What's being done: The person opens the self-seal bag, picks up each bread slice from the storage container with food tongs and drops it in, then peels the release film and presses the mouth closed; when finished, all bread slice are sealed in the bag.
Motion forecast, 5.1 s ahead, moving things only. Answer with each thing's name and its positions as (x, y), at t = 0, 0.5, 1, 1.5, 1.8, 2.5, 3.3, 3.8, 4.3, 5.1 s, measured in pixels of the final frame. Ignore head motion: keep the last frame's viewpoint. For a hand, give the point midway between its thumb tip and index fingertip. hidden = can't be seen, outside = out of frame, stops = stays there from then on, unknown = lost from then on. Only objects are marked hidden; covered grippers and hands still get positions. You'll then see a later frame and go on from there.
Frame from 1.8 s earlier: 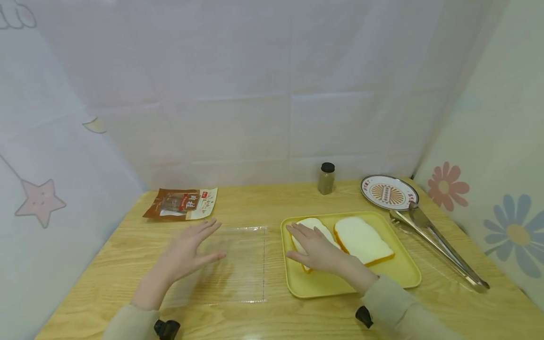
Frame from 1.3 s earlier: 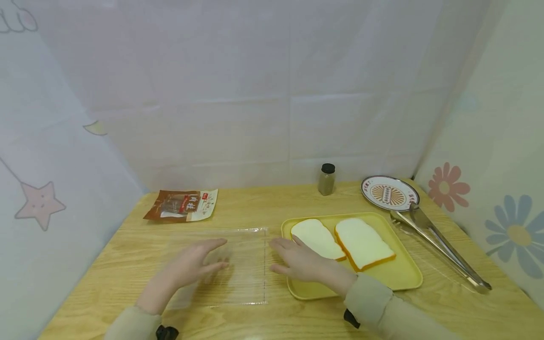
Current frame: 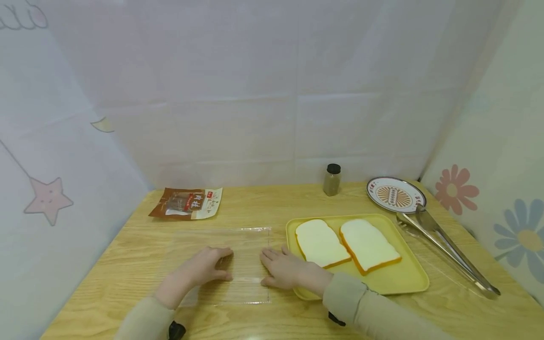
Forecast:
left hand: (226, 266) (225, 268) (225, 268) (224, 266) (223, 265) (224, 266) (226, 262) (223, 262) (219, 254) (218, 257)

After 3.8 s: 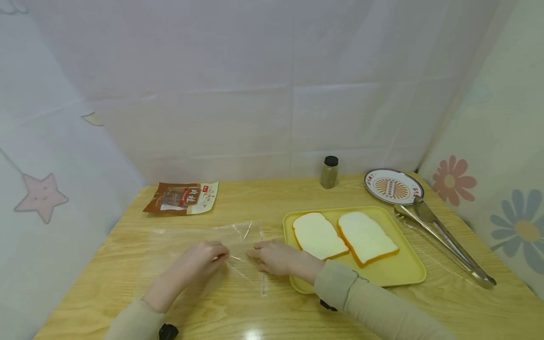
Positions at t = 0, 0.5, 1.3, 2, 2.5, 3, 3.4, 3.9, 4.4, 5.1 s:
clear plastic self-seal bag: (211, 262) (212, 257) (213, 257) (212, 257) (213, 254) (213, 255) (213, 255) (215, 254) (217, 251) (216, 256)
right hand: (245, 262) (244, 262) (242, 263) (240, 264) (238, 263) (238, 263) (233, 259) (239, 256) (239, 252) (238, 252)

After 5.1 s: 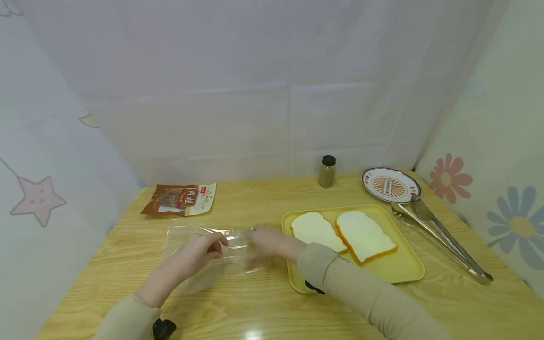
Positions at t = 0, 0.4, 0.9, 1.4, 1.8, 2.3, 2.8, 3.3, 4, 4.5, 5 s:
left hand: (217, 252) (214, 258) (216, 256) (219, 256) (221, 254) (214, 253) (212, 254) (209, 255) (207, 257) stops
right hand: (237, 252) (237, 258) (236, 258) (237, 262) (237, 266) (255, 252) (309, 236) (410, 226) (438, 250) stops

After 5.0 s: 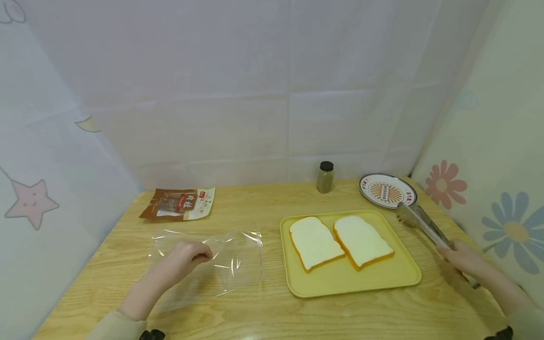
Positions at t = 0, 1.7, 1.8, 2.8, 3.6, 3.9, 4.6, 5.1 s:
metal food tongs: (434, 237) (429, 293) (426, 292) hidden (396, 267) (390, 264) (387, 258) (394, 244)
white bread slice with orange crust: (362, 240) (362, 240) (362, 240) hidden (358, 235) (358, 234) (358, 233) (357, 221)
right hand: (434, 253) (437, 312) (431, 312) unknown

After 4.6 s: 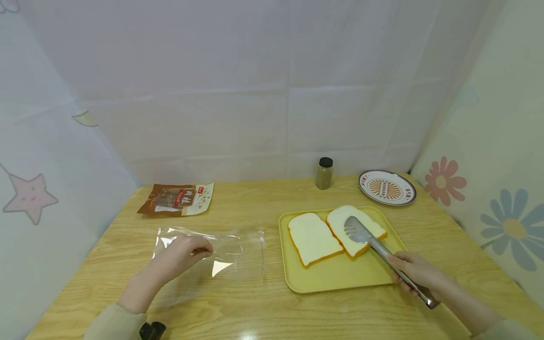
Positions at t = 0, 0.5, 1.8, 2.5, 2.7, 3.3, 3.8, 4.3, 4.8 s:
metal food tongs: (385, 255) (392, 240) (321, 250) (301, 250) (297, 249) (290, 250) (289, 252) (284, 253) (284, 256)
white bread slice with orange crust: (356, 230) (356, 218) (278, 247) (260, 252) (255, 252) (248, 255) (245, 258) (241, 260) (242, 263)
right hand: (379, 264) (386, 249) (322, 257) (304, 255) (299, 254) (292, 255) (292, 257) (287, 258) (287, 261)

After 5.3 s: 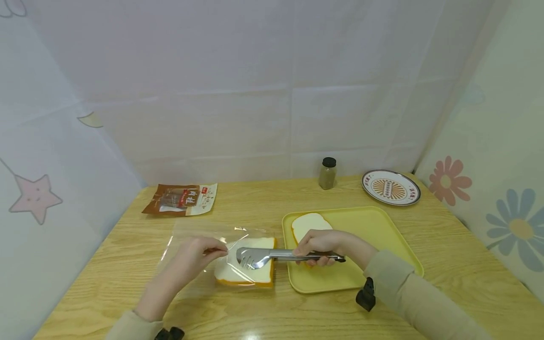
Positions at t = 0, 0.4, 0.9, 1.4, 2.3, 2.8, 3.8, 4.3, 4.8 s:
metal food tongs: (287, 256) (281, 254) (265, 252) (255, 249) (255, 246) (262, 241) (307, 233) (345, 240) (383, 262)
white bread slice with orange crust: (245, 261) (240, 260) (226, 258) (217, 256) stops
left hand: (221, 254) (224, 255) (225, 250) (222, 247) (213, 241) (206, 238) (208, 236) (210, 235) (214, 242)
right hand: (289, 260) (284, 259) (267, 256) (255, 252) (257, 248) (264, 244) (308, 240) (345, 250) (381, 272)

